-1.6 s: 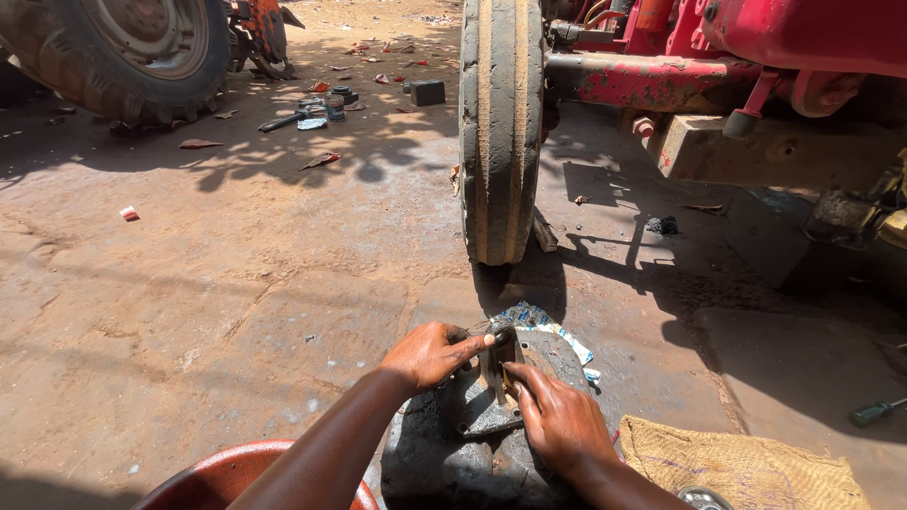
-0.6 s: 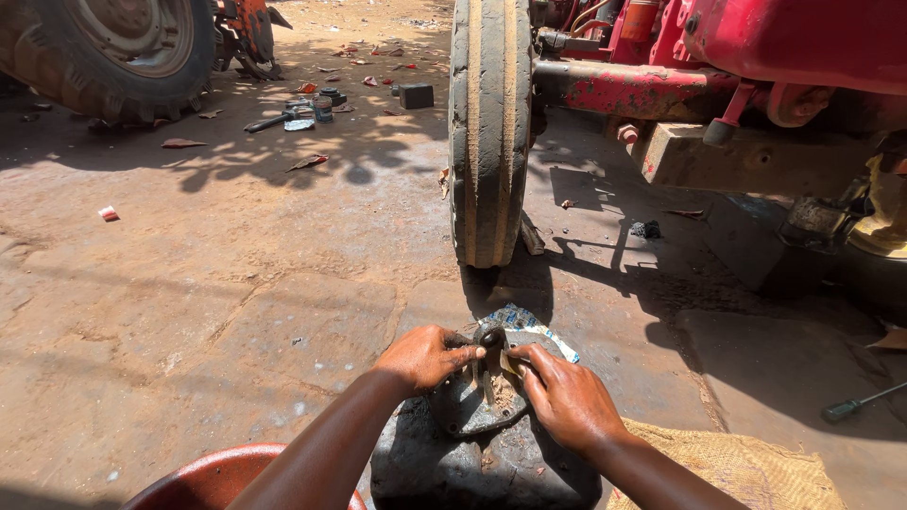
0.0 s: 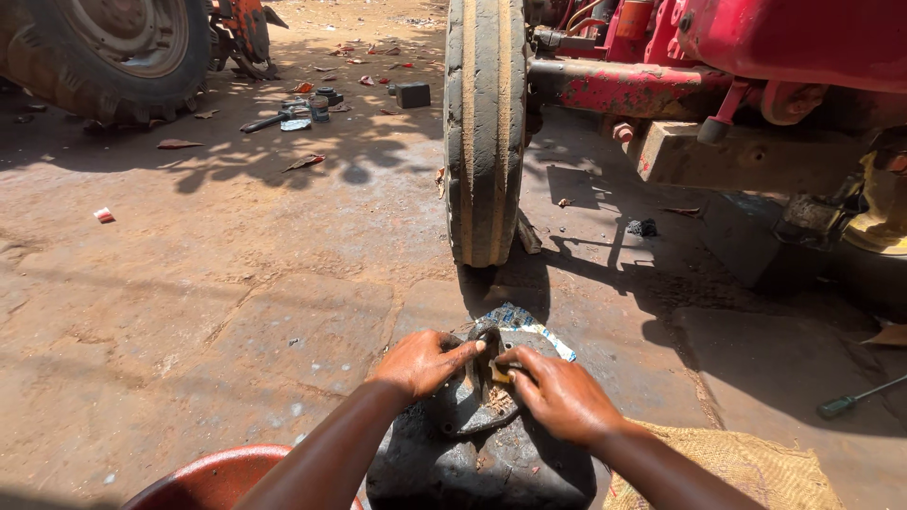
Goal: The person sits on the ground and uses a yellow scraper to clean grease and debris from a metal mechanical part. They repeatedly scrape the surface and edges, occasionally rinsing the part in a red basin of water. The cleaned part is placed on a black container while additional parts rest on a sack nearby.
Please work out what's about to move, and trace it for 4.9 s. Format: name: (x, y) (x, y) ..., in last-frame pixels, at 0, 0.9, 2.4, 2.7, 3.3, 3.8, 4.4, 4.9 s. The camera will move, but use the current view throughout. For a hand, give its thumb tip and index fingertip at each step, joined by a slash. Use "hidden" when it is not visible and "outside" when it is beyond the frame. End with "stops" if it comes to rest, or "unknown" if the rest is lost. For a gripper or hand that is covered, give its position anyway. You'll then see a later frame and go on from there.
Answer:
grey metal bracket with eye lug: (476, 385) (400, 308) (465, 400) (457, 401) (460, 403) (464, 404) (480, 395) (472, 394)
yellow scraper: (500, 373) (614, 336) hidden hidden hidden hidden (524, 408) (492, 421)
left hand: (481, 351)/(453, 371) (423, 332)/(440, 298) (483, 339)/(464, 358) (480, 337)/(472, 359) (486, 334)/(471, 354) (490, 336)/(469, 354) (486, 364)/(456, 356) (485, 361)/(454, 359)
right hand: (512, 381)/(502, 367) (624, 338)/(613, 328) (503, 388)/(497, 368) (493, 394)/(490, 373) (493, 394)/(490, 374) (497, 405)/(496, 389) (524, 403)/(540, 394) (504, 412)/(519, 403)

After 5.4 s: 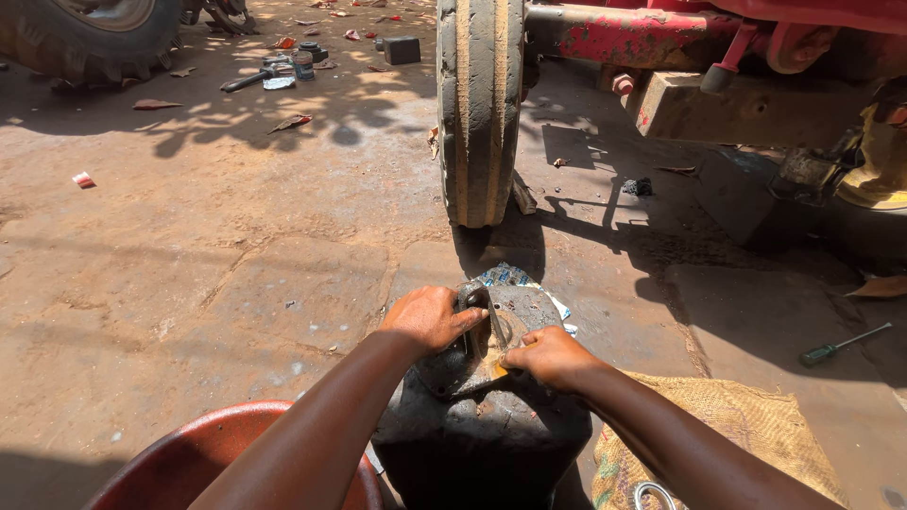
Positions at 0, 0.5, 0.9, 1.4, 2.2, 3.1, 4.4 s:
grey metal bracket with eye lug: (473, 350) (483, 354) (476, 352) (490, 329) (482, 306) (487, 331) (478, 332)
yellow scraper: (503, 366) (528, 360) (524, 349) (535, 319) (516, 308) (538, 326) (521, 331)
left hand: (485, 316)/(459, 318) (491, 319)/(465, 319) (483, 314)/(457, 322) (498, 316)/(457, 308) (490, 332)/(450, 294) (470, 369)/(459, 321) (456, 335)/(449, 326)
right hand: (514, 361)/(530, 349) (519, 360)/(529, 366) (527, 353)/(541, 350) (532, 316)/(539, 315) (511, 298)/(516, 298) (526, 320)/(536, 305) (511, 327)/(514, 332)

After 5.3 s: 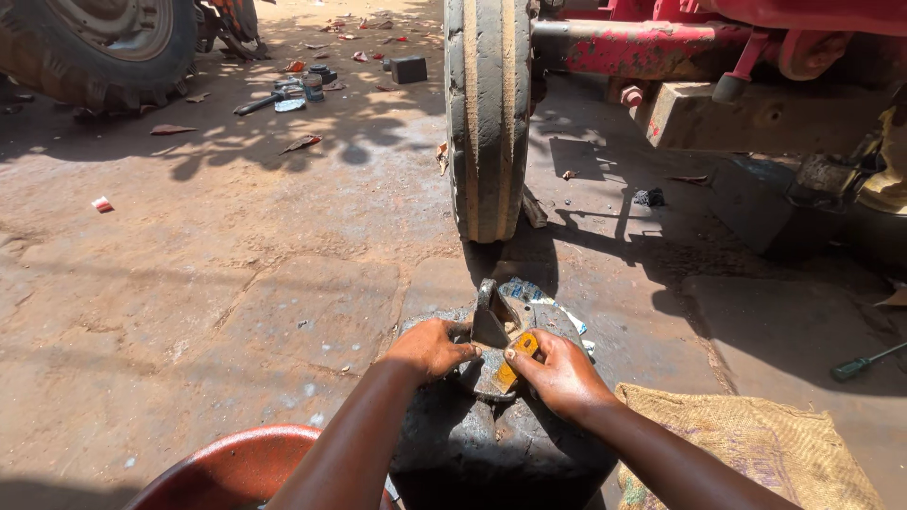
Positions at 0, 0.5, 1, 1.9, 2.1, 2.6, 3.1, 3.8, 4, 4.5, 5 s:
grey metal bracket with eye lug: (492, 344) (492, 341) (493, 345) (499, 334) (502, 334) (501, 341) (497, 325) (491, 323) (492, 317) (492, 298) (487, 317)
yellow scraper: (516, 360) (532, 338) (522, 351) (518, 343) (541, 332) (532, 346) hidden hidden hidden hidden hidden
left hand: (480, 351)/(474, 329) (485, 358)/(471, 319) (475, 333)/(469, 322) (474, 322)/(460, 333) (475, 321)/(457, 339) (477, 332)/(459, 342) (476, 321)/(463, 329) (453, 336)/(450, 324) (459, 332)/(455, 329) (456, 329)/(449, 331) (457, 311)/(433, 330)
right hand: (519, 348)/(524, 343) (526, 337)/(531, 343) (518, 345)/(521, 350) (519, 338)/(528, 335) (524, 330)/(536, 324) (520, 343)/(529, 335) (496, 356)/(498, 343) (524, 373)/(501, 356) (482, 370)/(500, 355) (478, 361)/(483, 341) (496, 381)/(497, 359)

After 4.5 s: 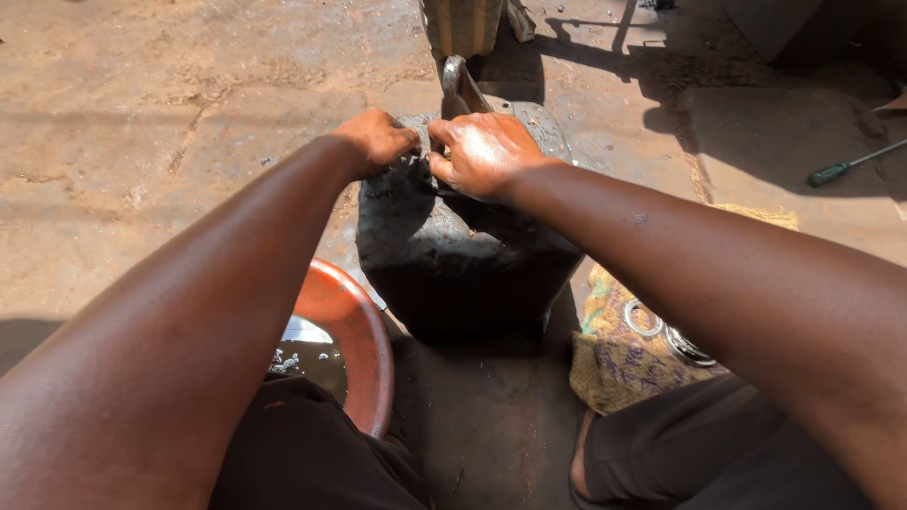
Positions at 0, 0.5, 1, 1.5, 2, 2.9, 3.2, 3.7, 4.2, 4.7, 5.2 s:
grey metal bracket with eye lug: (451, 113) (446, 135) (440, 138) (448, 131) (441, 135) (456, 162) (452, 156) (444, 149) (459, 157) (439, 150) (449, 137)
left hand: (414, 149)/(408, 154) (412, 127)/(391, 154) (419, 127)/(392, 158) (425, 123)/(394, 159) (428, 115)/(394, 158) (425, 133)/(393, 172) (428, 129)/(396, 165) (436, 126)/(401, 168) (435, 126)/(398, 165) (425, 117)/(404, 170) (425, 117)/(403, 163)
right hand: (432, 169)/(437, 151) (450, 186)/(452, 167) (423, 183)/(426, 163) (423, 183)/(435, 169) (432, 188)/(442, 174) (452, 208)/(457, 197) (446, 210)/(453, 201) (434, 199)/(438, 184) (435, 202)/(444, 190) (428, 196)/(435, 185) (429, 187)/(433, 169)

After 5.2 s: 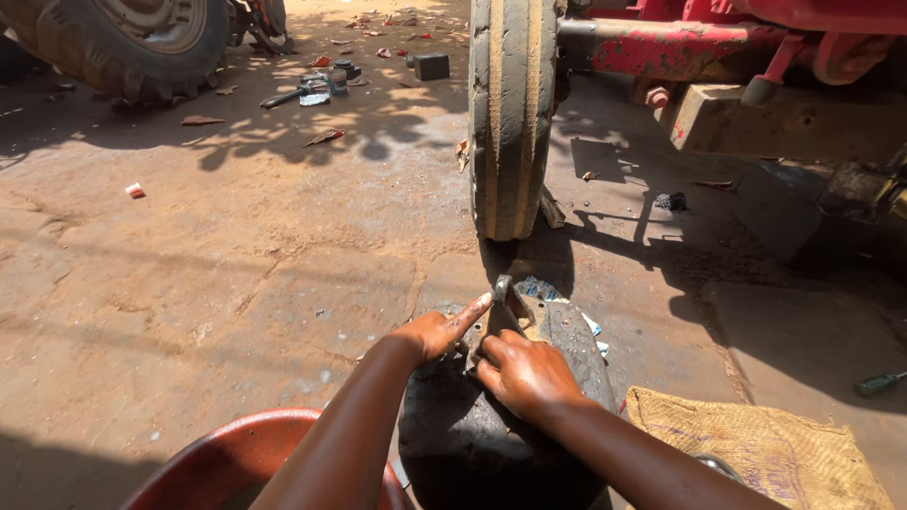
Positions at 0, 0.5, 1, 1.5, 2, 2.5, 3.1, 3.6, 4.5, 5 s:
grey metal bracket with eye lug: (500, 324) (511, 333) (496, 330) (494, 329) (501, 350) (499, 350) (495, 346) (498, 344) stops
left hand: (483, 310)/(452, 341) (485, 310)/(445, 334) (483, 312)/(445, 343) (486, 312)/(452, 347) (487, 360)/(458, 353) (480, 372)/(465, 344) (476, 371)/(461, 340) stops
right hand: (482, 376)/(485, 357) (478, 373)/(481, 355) (472, 378)/(485, 366) (469, 383)/(478, 372) (532, 392)/(531, 378) (525, 397)/(528, 388) (516, 402)/(519, 392) (504, 394)/(507, 384) stops

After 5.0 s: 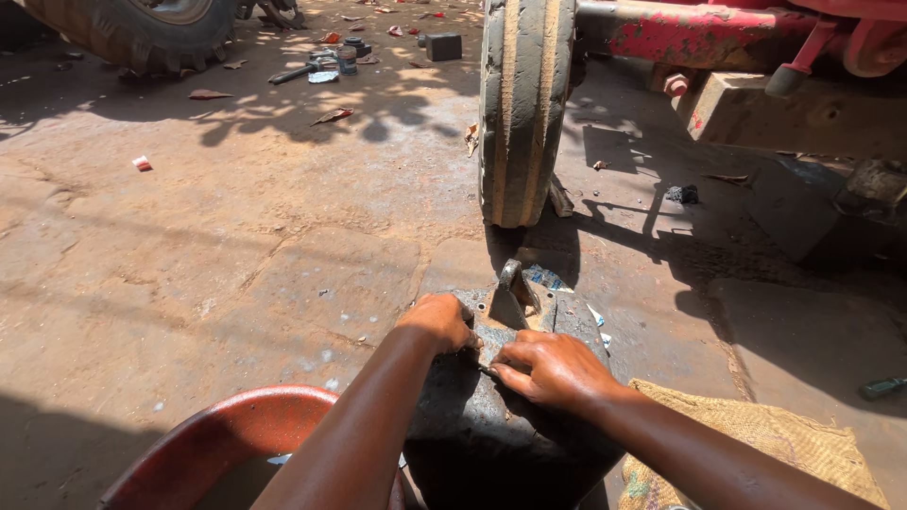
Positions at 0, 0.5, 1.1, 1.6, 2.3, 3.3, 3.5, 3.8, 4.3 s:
grey metal bracket with eye lug: (502, 322) (498, 322) (500, 323) (500, 314) (503, 331) (499, 323) (503, 318) (493, 312) (484, 305)
yellow scraper: hidden hidden hidden hidden (592, 331) (563, 324) (548, 340) (554, 294) (545, 295)
left hand: (470, 346)/(458, 319) (473, 342)/(461, 315) (461, 340)/(460, 323) (460, 339)/(467, 326) (476, 325)/(461, 323) (493, 285)/(484, 283) (485, 278)/(489, 280) (472, 279)/(483, 286) (459, 275)/(472, 281)
right hand: (496, 376)/(495, 367) (498, 374)/(500, 361) (504, 369)/(502, 359) (500, 366)/(500, 355) (582, 340)/(585, 340) (548, 325)/(550, 323) (541, 332)/(542, 332) (554, 290)/(552, 297) (540, 284)/(534, 292)

